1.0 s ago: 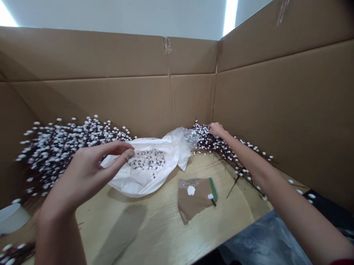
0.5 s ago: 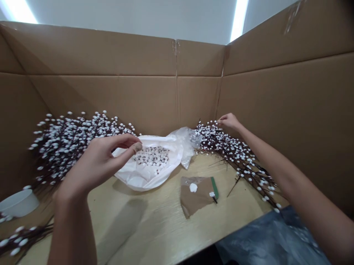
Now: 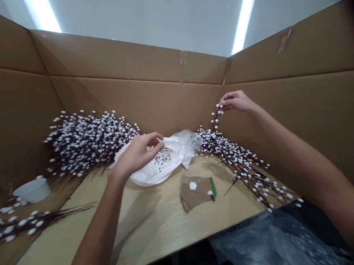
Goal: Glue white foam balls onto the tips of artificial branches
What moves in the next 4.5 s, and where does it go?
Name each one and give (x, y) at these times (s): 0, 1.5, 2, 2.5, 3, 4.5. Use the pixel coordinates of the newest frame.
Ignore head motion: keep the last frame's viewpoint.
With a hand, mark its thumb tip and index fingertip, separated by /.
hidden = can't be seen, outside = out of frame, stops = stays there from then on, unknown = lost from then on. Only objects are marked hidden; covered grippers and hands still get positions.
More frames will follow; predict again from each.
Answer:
brown artificial branch with white balls: (216, 120) (167, 151) (163, 154) (167, 158) (171, 158) (171, 158)
left hand: (166, 145)/(165, 143) (169, 178)/(167, 177) (174, 183)/(169, 183) (176, 186)/(171, 186) stops
right hand: (219, 104)/(221, 104) (205, 144)/(205, 147) (203, 155)/(202, 158) (204, 156)/(204, 159) (204, 157)/(204, 160) (202, 159)/(201, 162)

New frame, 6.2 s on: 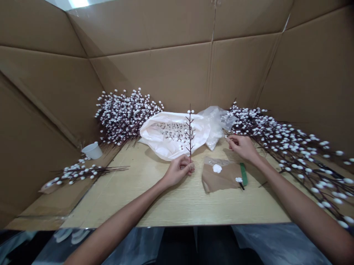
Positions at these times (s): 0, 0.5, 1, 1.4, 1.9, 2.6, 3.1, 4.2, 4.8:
small black glue applicator stick: (241, 185) (241, 185) (243, 185) (244, 183) (249, 175) (202, 130) (202, 135) (215, 128) (211, 129)
right hand: (228, 140)/(228, 146) (242, 136)/(240, 140) (244, 187)/(245, 185) (246, 185)/(246, 186) (253, 176)/(253, 175) (205, 131)/(204, 131) (206, 138)/(205, 136) (217, 129)/(218, 128) (213, 130)/(213, 130)

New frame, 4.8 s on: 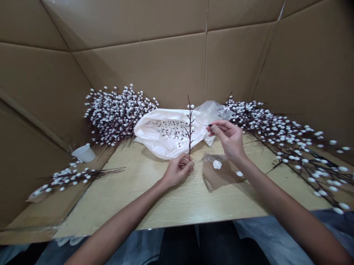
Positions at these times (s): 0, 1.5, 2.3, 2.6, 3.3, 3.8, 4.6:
small black glue applicator stick: (210, 125) (201, 132) (201, 132) (201, 133) (201, 133) (202, 133) (209, 127)
right hand: (212, 126)/(211, 125) (207, 133)/(203, 132) (206, 134)/(204, 133) (204, 135)/(203, 134) (205, 133)/(204, 133) (205, 133)/(204, 134) (211, 129)/(211, 127)

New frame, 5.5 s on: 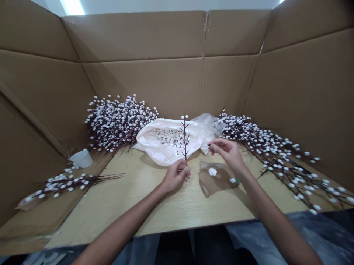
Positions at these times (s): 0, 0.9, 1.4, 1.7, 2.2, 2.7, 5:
brown artificial branch with white balls: (185, 138) (188, 137) (189, 138) (191, 138) (186, 138) (194, 101) (301, 62)
small black glue applicator stick: (209, 144) (239, 181) (236, 183) stops
left hand: (191, 168)/(189, 169) (193, 168)/(190, 168) (193, 170)/(191, 170) (195, 172)/(193, 172) (193, 171)/(192, 172) (182, 158)/(183, 158) (226, 109)/(222, 107)
right hand: (211, 147)/(210, 146) (243, 181)/(239, 181) (245, 178)/(243, 178) (211, 153)/(208, 150) (182, 144)/(186, 145) (187, 110)/(194, 115) (291, 62)/(281, 76)

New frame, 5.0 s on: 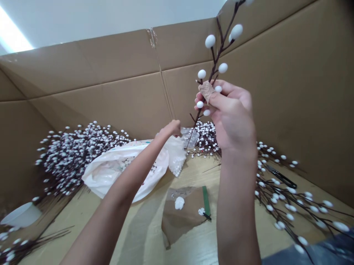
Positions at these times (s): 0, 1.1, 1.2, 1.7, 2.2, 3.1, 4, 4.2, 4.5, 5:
brown artificial branch with white balls: (212, 77) (66, 93) (61, 93) (61, 100) (66, 101) (72, 105) (79, 113) (76, 114) (70, 105) (77, 112)
white foam ball: hidden (87, 135) (85, 135) (77, 139) (70, 143) (77, 144) (92, 140) (93, 141) (89, 141) (97, 142)
left hand: (189, 125)/(187, 122) (82, 140)/(81, 130) (81, 140)/(79, 130) (74, 145)/(74, 135) (71, 150)/(71, 142) (79, 149)/(79, 142) (92, 148)/(94, 140) (92, 148)/(94, 139) (90, 147)/(89, 138) (98, 147)/(97, 138)
right hand: (200, 78)/(200, 95) (66, 141)/(89, 140) (68, 142)/(89, 142) (78, 143)/(85, 145) (90, 143)/(87, 145) (103, 145)/(98, 143) (112, 145)/(105, 147) (109, 146)/(102, 148) (91, 144)/(96, 145) (105, 141)/(108, 150)

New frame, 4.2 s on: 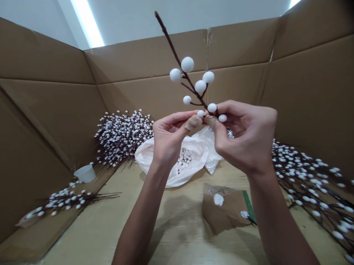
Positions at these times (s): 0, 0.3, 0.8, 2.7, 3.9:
brown artificial branch with white balls: (194, 90) (204, 80) (197, 88) (191, 104) (218, 93)
white foam ball: (200, 114) (198, 114) (202, 116) (206, 119) (202, 102)
left hand: (203, 120)/(197, 114) (201, 118)/(194, 112) (206, 120)/(198, 113) (207, 126)/(202, 121) (190, 156)/(200, 134)
right hand: (207, 122)/(204, 122) (205, 116)/(205, 118) (208, 117)/(209, 125) (215, 129)/(210, 133) (206, 107)/(210, 115)

